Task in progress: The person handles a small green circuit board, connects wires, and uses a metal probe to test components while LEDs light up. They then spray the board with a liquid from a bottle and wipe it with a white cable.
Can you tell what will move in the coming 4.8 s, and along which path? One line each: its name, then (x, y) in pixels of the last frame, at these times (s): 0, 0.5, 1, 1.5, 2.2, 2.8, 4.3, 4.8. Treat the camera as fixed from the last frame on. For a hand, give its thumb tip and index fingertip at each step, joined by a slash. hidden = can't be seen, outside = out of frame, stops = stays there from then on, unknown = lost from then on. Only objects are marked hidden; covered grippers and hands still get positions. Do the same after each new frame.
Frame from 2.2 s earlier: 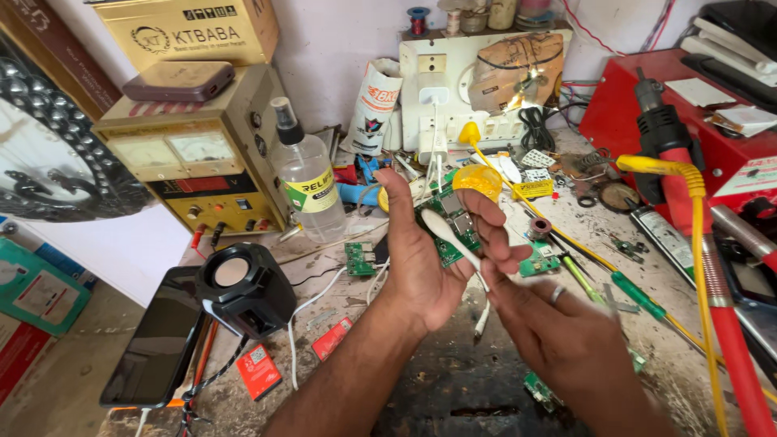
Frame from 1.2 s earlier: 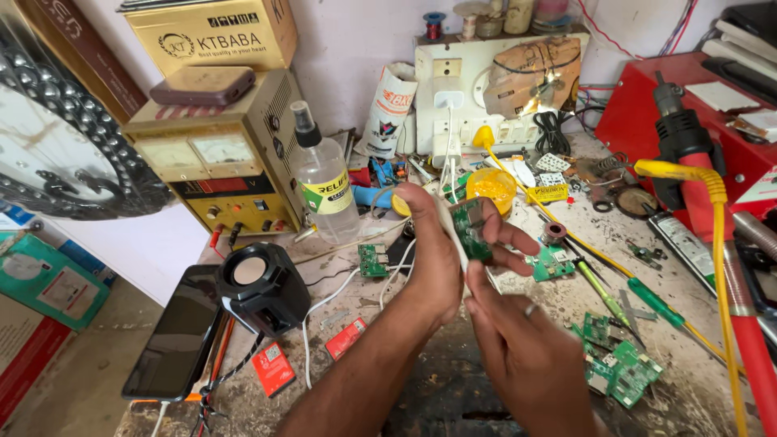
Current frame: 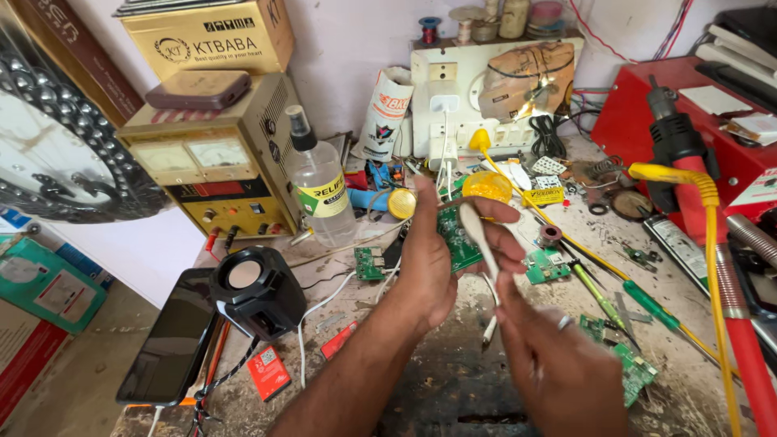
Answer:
small green circuit board: (458, 237) (452, 227) hidden hidden (439, 242) (439, 245) (412, 224) (435, 230)
white and orange toothbrush: (495, 277) (493, 251) (479, 306) (464, 305) (480, 275) (462, 269) (476, 288) (475, 269)
left hand: (415, 180)/(512, 221) (404, 178)/(498, 188) (456, 230)/(489, 177) (444, 220)/(472, 155) (395, 171)/(492, 174) (369, 193)/(466, 147) (343, 185)/(422, 143) (373, 184)/(453, 150)
right hand: (495, 309)/(501, 266) (501, 295)/(501, 256) (484, 329)/(481, 293) (460, 311)/(458, 274) (517, 326)/(489, 292) (470, 320)/(466, 277) (480, 327)/(479, 289) (479, 315)/(485, 274)

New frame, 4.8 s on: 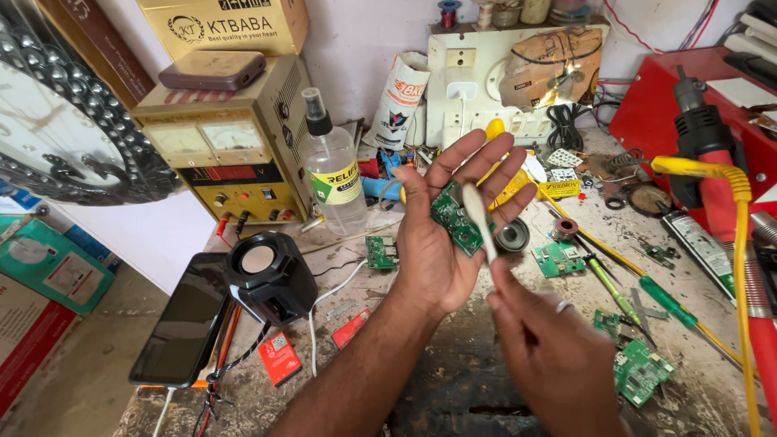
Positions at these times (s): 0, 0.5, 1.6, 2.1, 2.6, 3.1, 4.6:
small green circuit board: (458, 218) (481, 239) (534, 250) (536, 267) (488, 299) (503, 318) (498, 314)
white and orange toothbrush: (494, 261) (531, 245) (657, 275) (657, 275) (657, 275) (657, 275) (634, 256)
left hand: (397, 169)/(480, 137) (431, 172)/(489, 144) (531, 220)/(535, 217) (518, 252)/(527, 239) (479, 290)/(484, 277) (482, 303)/(494, 294) (470, 272)/(483, 249)
right hand: (498, 307)/(506, 265) (532, 292)/(533, 250) (552, 285)/(551, 263) (540, 303)/(551, 283) (508, 343)/(508, 328) (510, 354)/(535, 287) (659, 324)/(675, 314)

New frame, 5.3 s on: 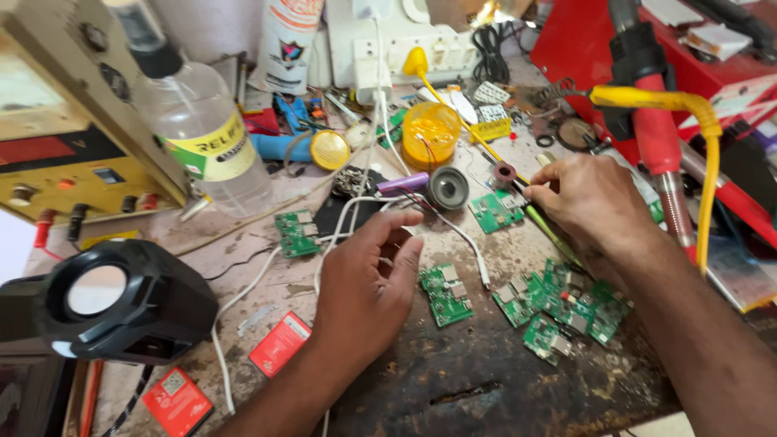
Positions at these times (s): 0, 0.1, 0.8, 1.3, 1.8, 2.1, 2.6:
small green circuit board: (446, 295) (446, 295) (446, 295) (446, 295) (431, 289) (431, 293) (448, 280)
black metal tweezers: (524, 186) (527, 188) (540, 97) (483, 109) (514, 115) (585, 292) (528, 345)
left hand: (416, 243)/(416, 218) (419, 247)/(418, 220) (471, 338)/(421, 215) (455, 343)/(418, 219) (439, 330)/(422, 245) (432, 329)/(422, 272) (454, 308)/(425, 264)
right hand: (529, 195)/(535, 184) (529, 196)/(533, 187) (535, 138)/(551, 100) (469, 113)/(482, 106) (491, 119)/(511, 107) (552, 287)/(552, 278) (524, 368)/(520, 349)

